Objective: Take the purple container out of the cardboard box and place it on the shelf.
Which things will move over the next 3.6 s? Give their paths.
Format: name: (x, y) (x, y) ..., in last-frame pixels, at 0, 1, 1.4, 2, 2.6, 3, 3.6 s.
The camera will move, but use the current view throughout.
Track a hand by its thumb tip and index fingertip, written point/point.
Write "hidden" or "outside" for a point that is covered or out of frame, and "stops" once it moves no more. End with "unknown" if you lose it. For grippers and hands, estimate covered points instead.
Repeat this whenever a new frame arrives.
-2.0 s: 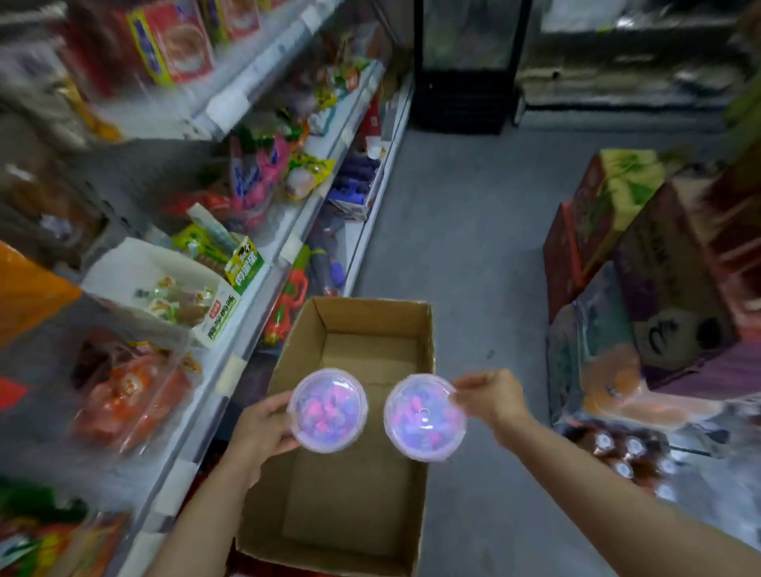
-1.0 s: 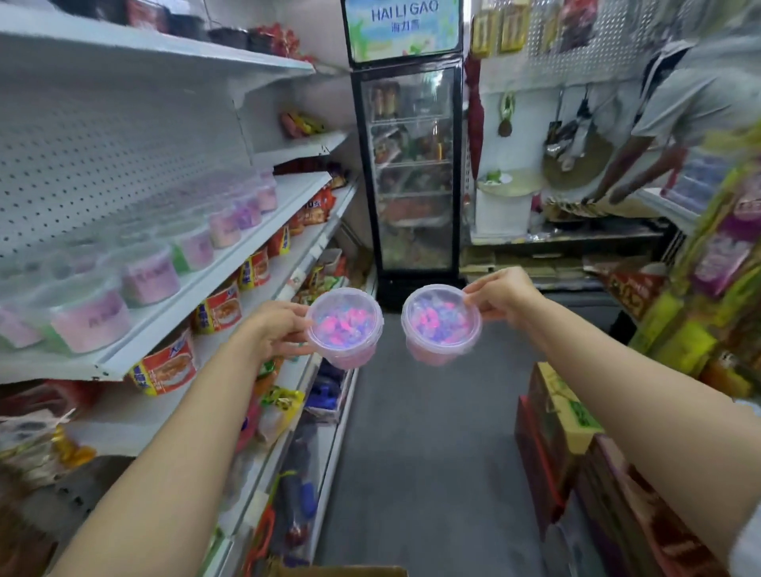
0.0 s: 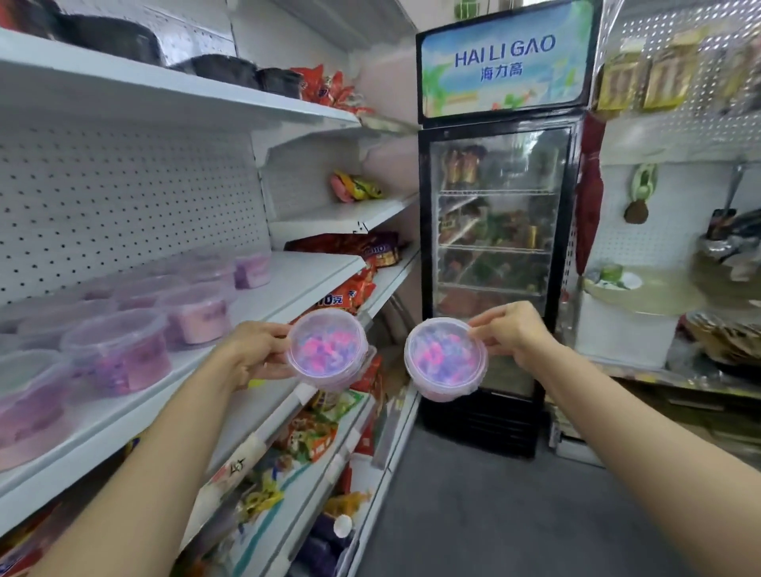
purple lidded plastic tub: (327, 350) (261, 273) (256, 280) (264, 277) stops
purple lidded plastic tub: (445, 358) (301, 265) (284, 272) stops
left hand: (291, 350)/(303, 336) (226, 274)/(234, 268) (219, 267)/(224, 275) (280, 279)/(239, 263) (273, 280)/(244, 273) (272, 282)/(248, 267) (262, 282)/(230, 279)
right hand: (469, 334)/(471, 328) (312, 247)/(306, 245) (294, 252)/(289, 251) (314, 279)/(290, 258) (293, 284)/(294, 255) stops

